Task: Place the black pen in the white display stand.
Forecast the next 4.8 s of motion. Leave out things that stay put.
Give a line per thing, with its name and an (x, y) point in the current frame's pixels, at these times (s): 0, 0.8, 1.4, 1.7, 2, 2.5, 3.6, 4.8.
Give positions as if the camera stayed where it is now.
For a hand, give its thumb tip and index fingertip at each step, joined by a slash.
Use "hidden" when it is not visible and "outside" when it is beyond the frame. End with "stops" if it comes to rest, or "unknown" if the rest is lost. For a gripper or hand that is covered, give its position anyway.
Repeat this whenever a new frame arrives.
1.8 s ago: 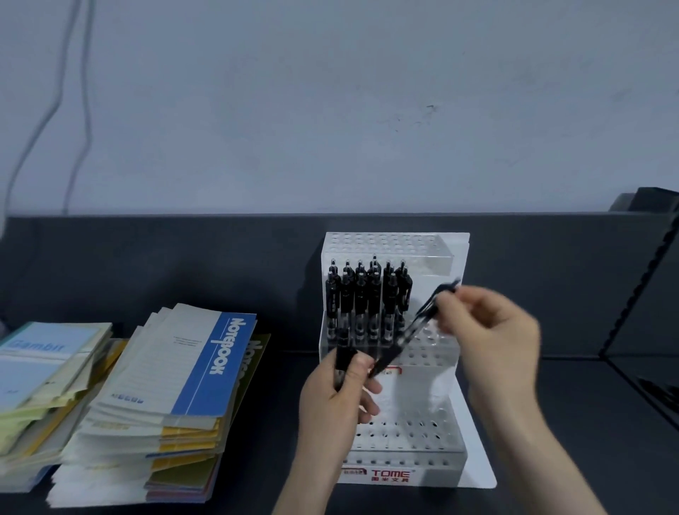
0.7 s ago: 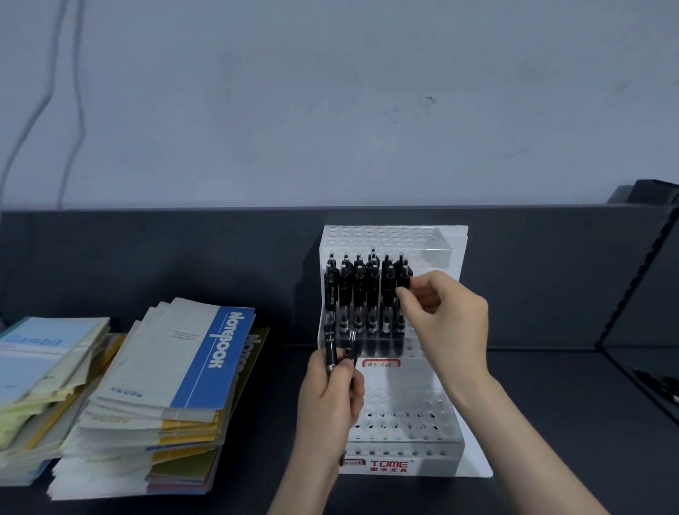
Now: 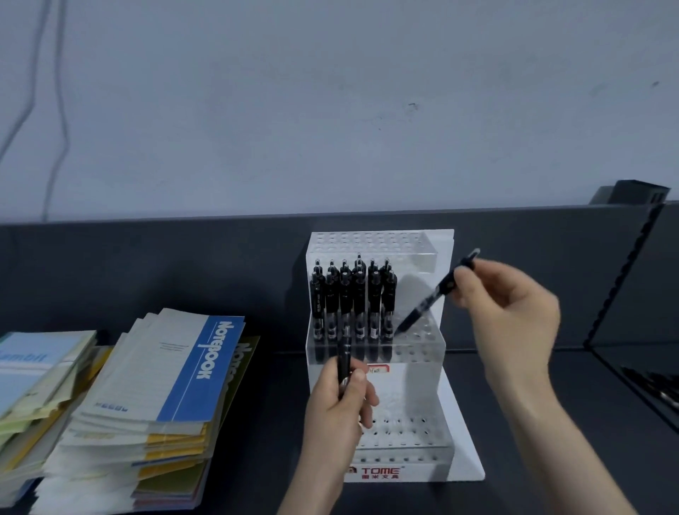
black pen: (436, 294) (399, 286) (400, 287) (400, 287) (400, 287) (400, 287) hidden hidden
black pen: (345, 372) (344, 367) (384, 368) (438, 285) (408, 281) (402, 291) (396, 293) (396, 293)
left hand: (359, 371)/(371, 372) (336, 369)/(348, 375) (377, 373)/(385, 375) (381, 384)/(386, 381) (382, 389)/(376, 374) (372, 385)/(371, 371) outside/(658, 455) outside/(675, 380)
right hand: (460, 268)/(461, 262) (399, 272)/(405, 278) (387, 356)/(394, 342) (460, 259)/(466, 249) (413, 258)/(416, 247) (404, 283)/(406, 277) outside outside

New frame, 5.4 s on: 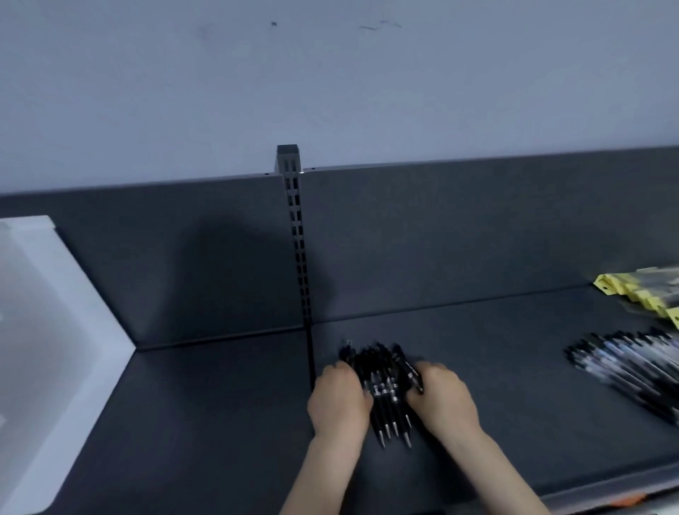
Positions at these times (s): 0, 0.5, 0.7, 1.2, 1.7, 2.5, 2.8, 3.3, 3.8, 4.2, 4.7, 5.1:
bunch of black pens: (351, 377) (343, 369) (344, 369) (248, 440) outside outside outside outside outside outside outside outside
black pen: (410, 374) (422, 359) (424, 357) (354, 383) outside outside outside outside outside outside outside outside
black pen: hidden (412, 362) (415, 362) (346, 396) outside outside outside outside outside outside outside outside
left hand: (360, 384)/(345, 374) (348, 366)/(342, 380) (346, 372)/(341, 383) (264, 437)/(269, 430) outside outside outside outside outside outside outside outside
right hand: (417, 383)/(415, 381) (419, 370)/(423, 384) (418, 371)/(428, 385) (353, 409)/(346, 420) outside outside outside outside outside outside outside outside

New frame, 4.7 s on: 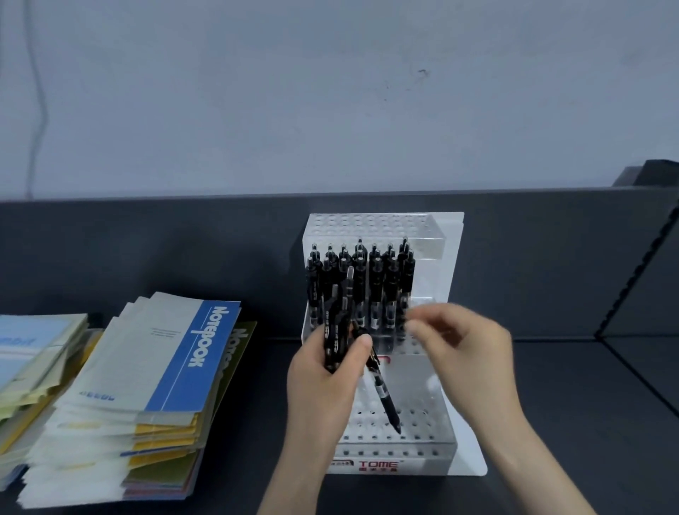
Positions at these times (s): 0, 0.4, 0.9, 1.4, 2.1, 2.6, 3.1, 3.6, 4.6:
bunch of black pens: (337, 334) (332, 333) (328, 344) (353, 341) (371, 338) (361, 340) (392, 345) hidden hidden
black pen: (380, 384) (442, 286) (413, 295) (407, 299) stops
black pen: hidden hidden hidden (379, 352) (451, 249) (417, 276) (421, 267) (421, 267) hidden
black pen: hidden hidden hidden hidden hidden hidden (409, 328) (464, 252) (421, 276)
black pen: hidden hidden hidden hidden hidden hidden hidden (368, 347) (404, 348)
left hand: (367, 334)/(370, 338) (360, 320)/(361, 335) (322, 335)/(354, 337) (367, 337)/(374, 343) (383, 346)/(392, 369) (370, 352)/(386, 366) (402, 349)/(420, 366) (383, 347)/(403, 360) (397, 340)/(419, 372)
right hand: (404, 324)/(400, 312) (430, 293)/(436, 280) (400, 298)/(412, 300) (410, 329)/(406, 323) (461, 231)/(458, 224) (415, 261)/(419, 265) (418, 324)/(418, 307) (473, 236)/(477, 229) (408, 339)/(412, 340)

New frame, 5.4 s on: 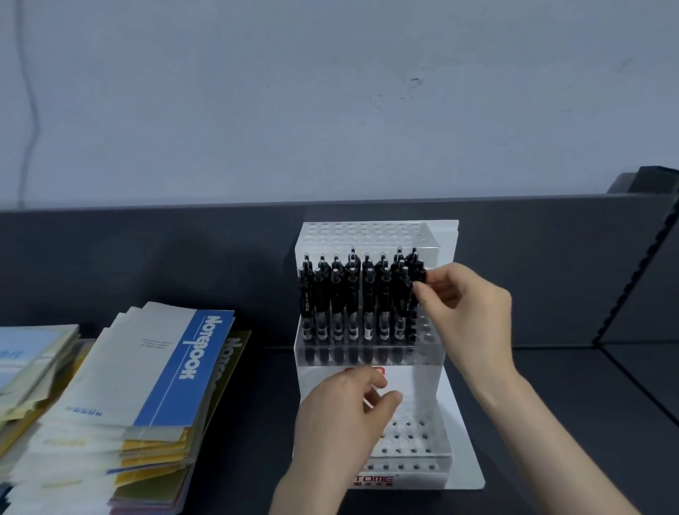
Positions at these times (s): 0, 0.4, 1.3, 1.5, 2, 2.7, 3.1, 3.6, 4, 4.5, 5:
black pen: hidden hidden hidden hidden hidden outside outside outside outside outside (638, 513)
left hand: (403, 383)/(393, 369) (412, 391)/(407, 379) outside outside outside outside outside outside outside outside outside
right hand: (415, 282)/(421, 283) (444, 328)/(442, 310) outside outside outside outside outside outside outside outside (596, 510)/outside

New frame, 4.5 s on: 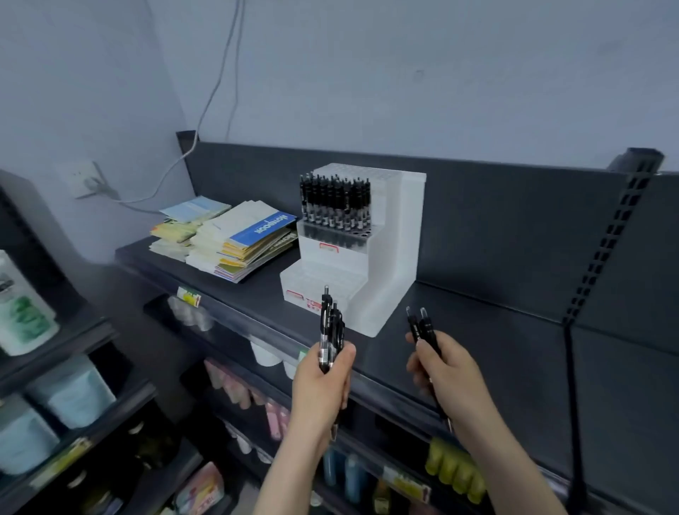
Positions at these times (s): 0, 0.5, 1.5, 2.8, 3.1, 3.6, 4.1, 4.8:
bunch of black pens: (330, 340) (298, 304) (314, 239) (321, 232) (326, 234) (316, 228) (318, 228) (323, 231)
black pen: (431, 340) (379, 308) (368, 217) (335, 196) stops
black pen: (420, 344) (366, 315) (328, 223) (332, 214) (333, 215) (356, 183) (361, 199) (346, 189)
left hand: (351, 344)/(346, 364) (314, 310)/(308, 324) (329, 250)/(324, 243) (333, 245)/(328, 232) (337, 248)/(332, 236) (322, 230)/(322, 237) (324, 233)/(324, 235) (328, 231)/(335, 241)
right hand: (420, 343)/(405, 342) (373, 314)/(360, 315) (378, 208)/(366, 201) (348, 211)/(350, 204) (348, 205)/(347, 197) (372, 166)/(371, 160) (369, 186)/(375, 183) (365, 191)/(363, 188)

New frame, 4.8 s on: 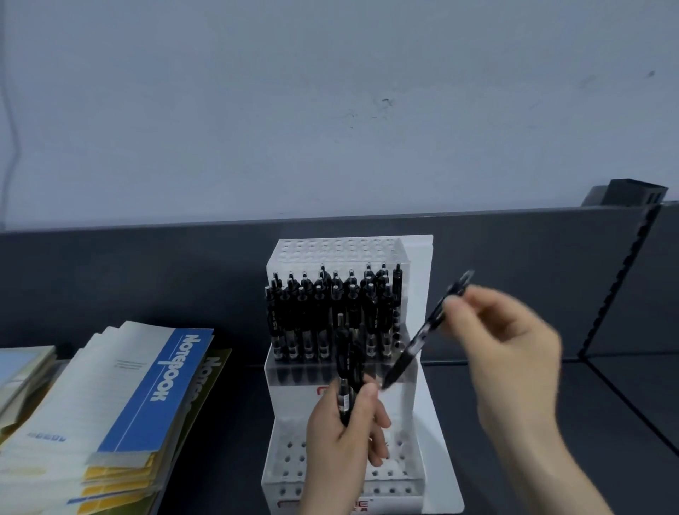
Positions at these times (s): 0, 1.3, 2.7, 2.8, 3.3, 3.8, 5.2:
bunch of black pens: (349, 377) (338, 374) (293, 365) (293, 365) (299, 364) (345, 363) hidden
black pen: (426, 330) (393, 302) (393, 302) (393, 302) (393, 302) (393, 302) hidden
black pen: hidden (363, 372) (344, 261) (348, 259) (347, 298) hidden hidden
black pen: hidden hidden hidden hidden hidden (363, 355) (400, 316)
left hand: (370, 381)/(378, 390) (358, 391)/(369, 390) (315, 380)/(328, 379) (314, 382)/(329, 383) (319, 367)/(335, 373) (365, 378)/(378, 395) (347, 372)/(366, 397)
right hand: (442, 301)/(446, 299) (365, 362)/(362, 351) (346, 228)/(344, 227) (351, 229)/(350, 230) (346, 256)/(342, 250) (355, 363)/(361, 367) (395, 370)/(397, 362)

